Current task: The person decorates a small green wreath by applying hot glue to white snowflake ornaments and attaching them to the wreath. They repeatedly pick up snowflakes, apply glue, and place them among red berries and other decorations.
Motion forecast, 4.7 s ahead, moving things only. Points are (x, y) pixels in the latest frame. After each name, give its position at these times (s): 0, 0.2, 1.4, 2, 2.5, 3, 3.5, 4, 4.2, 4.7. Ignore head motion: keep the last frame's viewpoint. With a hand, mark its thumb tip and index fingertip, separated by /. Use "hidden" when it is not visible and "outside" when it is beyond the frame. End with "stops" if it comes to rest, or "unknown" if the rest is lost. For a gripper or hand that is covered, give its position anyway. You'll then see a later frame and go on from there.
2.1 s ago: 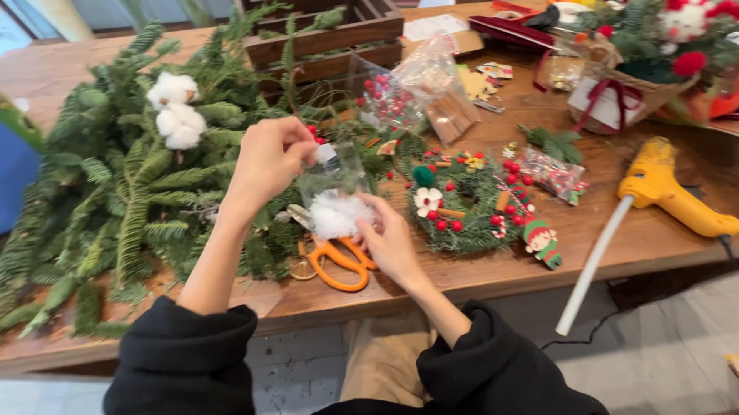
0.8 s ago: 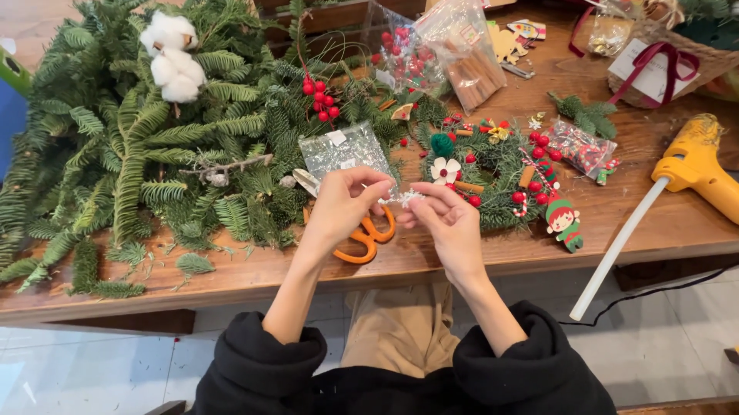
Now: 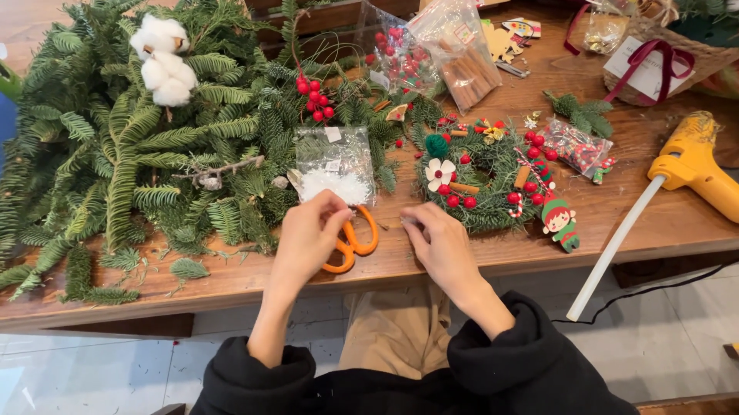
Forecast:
yellow hot glue gun: (691, 158) (691, 158) (691, 158) (682, 160) outside (696, 285) (640, 312) stops
small white snowflake ornament: hidden hidden (445, 234) (487, 184) (497, 195) (534, 211) (526, 246) (527, 250) stops
left hand: (350, 217)/(349, 217) (346, 208)/(347, 206) (436, 247)/(438, 240) (483, 186)/(474, 188) (480, 181)/(481, 191) (507, 206)/(499, 212) (499, 248)/(489, 249) (501, 253)/(493, 250) (500, 256)/(497, 252) (503, 256)/(499, 254)
right hand: (405, 225)/(398, 213) (404, 224)/(400, 208) (516, 260)/(516, 247) (687, 207)/(714, 158) outside (658, 350)/(622, 312) (615, 369)/(584, 331) (617, 374)/(587, 336) (617, 369)/(586, 303) (617, 372)/(587, 342)

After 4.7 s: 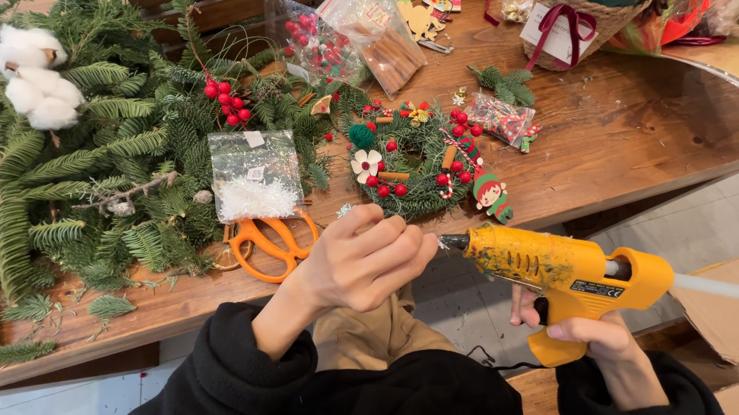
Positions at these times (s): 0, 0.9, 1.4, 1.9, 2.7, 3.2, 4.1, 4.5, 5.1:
yellow hot glue gun: (566, 274) (567, 283) (651, 238) (656, 244) (721, 248) (724, 232) (515, 239) (513, 240) (511, 218)
small white snowflake ornament: (441, 242) (441, 235) (419, 154) (421, 159) (423, 167) (417, 171) stops
small white snowflake ornament: (344, 210) (344, 210) (344, 210) (344, 210) (344, 210) (344, 210) (344, 210) (339, 202) (333, 191)
left hand: (430, 243)/(428, 241) (437, 233)/(417, 241) (412, 152)/(408, 159) (401, 153)/(410, 169) (417, 160)/(412, 162) (529, 285)/(525, 295) (326, 209)/(347, 198) (341, 209)/(343, 208) (336, 192)/(335, 168)
right hand: (555, 331)/(529, 307) (561, 335)/(526, 283) (618, 296)/(598, 255) (627, 297)/(608, 264) (671, 299)/(668, 255) (651, 283)/(659, 234) (493, 295)/(480, 262) (491, 296)/(478, 264) (468, 264)/(478, 231)

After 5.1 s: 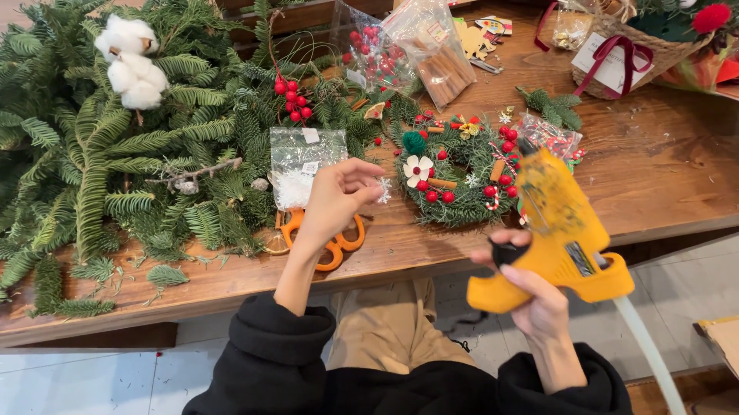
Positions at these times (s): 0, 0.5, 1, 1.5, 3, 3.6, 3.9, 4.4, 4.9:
yellow hot glue gun: (560, 234) (489, 180) (597, 200) (722, 224) (549, 208) (554, 207) (550, 206) stops
small white snowflake ornament: (383, 190) (436, 218) (509, 229) (593, 242) (475, 244) (477, 243) (474, 242) (471, 243) (475, 252)
left hand: (383, 193)/(384, 170) (431, 228)/(436, 193) (379, 194)/(392, 184) (381, 180)/(376, 183) (372, 164)/(377, 124) (379, 198)/(407, 128) (407, 196)/(419, 196) (465, 241)/(462, 239) (472, 239)/(464, 247)
right hand: (506, 277)/(519, 246) (437, 218)/(449, 194) (517, 233)/(535, 203) (605, 253)/(643, 225) (496, 235)/(500, 212) (499, 236)/(507, 209) (494, 236)/(498, 212) (493, 234)/(491, 212) (495, 238)/(489, 214)

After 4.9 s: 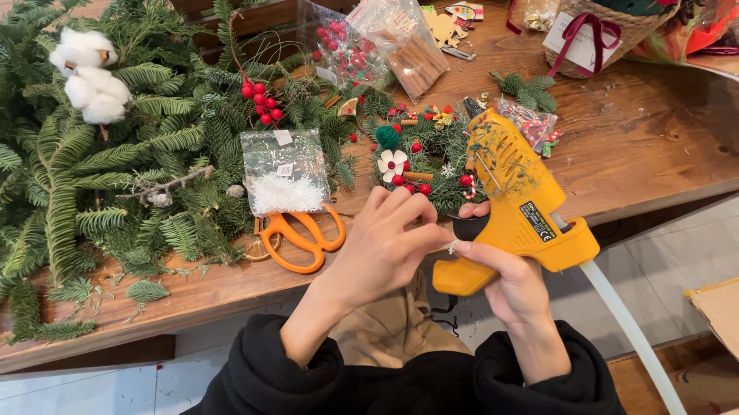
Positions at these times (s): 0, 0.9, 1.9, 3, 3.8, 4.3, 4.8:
yellow hot glue gun: (520, 196) (533, 256) (527, 255) (697, 151) (625, 135) stops
small white snowflake ornament: (451, 247) (409, 211) (414, 213) (422, 114) (427, 120) (434, 119) (434, 119)
left hand: (445, 234)/(439, 243) (381, 202)/(395, 216) (393, 202)/(402, 217) (413, 117)/(413, 120) (419, 121)/(408, 105) (426, 116)/(422, 114) (431, 118)/(423, 116)
right hand: (472, 230)/(465, 206) (506, 311)/(486, 282) (501, 314)/(496, 293) (687, 192)/(707, 157) (642, 169)/(644, 135) (636, 169)/(641, 136) (633, 164)/(645, 144)

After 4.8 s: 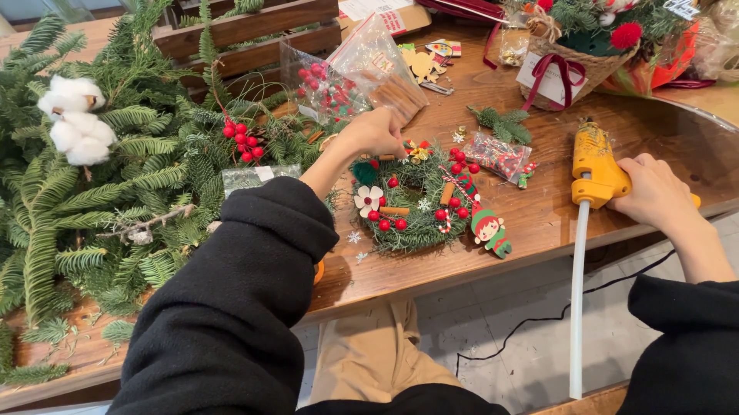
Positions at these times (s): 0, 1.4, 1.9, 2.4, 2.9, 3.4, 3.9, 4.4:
yellow hot glue gun: (597, 169) (596, 263) (556, 273) (516, 262) (530, 271) (537, 280) (547, 278) (536, 281)
small white snowflake ornament: (354, 237) (353, 233) (378, 256) (455, 325) (460, 308) (461, 311) (465, 308) (441, 292)
left hand: (404, 158)/(395, 156) (346, 231)/(344, 232) (368, 258)/(371, 261) (432, 342)/(446, 328) (453, 311)/(445, 312) (455, 312)/(451, 316) (447, 305)/(449, 312) (429, 298)/(432, 298)
right hand: (606, 200)/(616, 179) (562, 312)/(546, 270) (498, 312)/(505, 281) (467, 320)/(474, 283) (467, 313)/(481, 279) (469, 314)/(484, 283) (475, 313)/(495, 283) (482, 316)/(482, 283)

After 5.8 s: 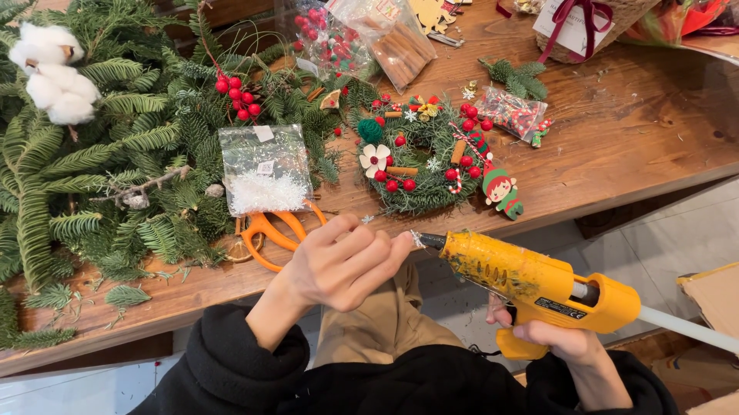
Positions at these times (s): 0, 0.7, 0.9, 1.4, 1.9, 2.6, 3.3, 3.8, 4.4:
yellow hot glue gun: (533, 286) (545, 291) (561, 286) (625, 264) (630, 264) (714, 193) (615, 108) (626, 111) (626, 111)
small white snowflake ornament: (416, 240) (378, 171) (371, 157) (393, 192) (400, 185) (400, 188) (399, 187) (406, 188) (407, 189)
left hand: (405, 247)/(405, 237) (392, 181)/(379, 190) (392, 156)/(390, 170) (388, 194)/(387, 200) (393, 190)/(396, 194) (392, 194)/(398, 197) (389, 190)/(393, 197) (402, 193)/(392, 198) (408, 195)/(395, 201)
right hand: (519, 326)/(490, 279) (533, 328)/(515, 281) (546, 325)/(524, 299) (590, 308)/(575, 283) (595, 306)/(580, 282) (658, 210)/(664, 200) (616, 143)/(636, 104) (458, 171)/(447, 165) (429, 176)/(437, 177)

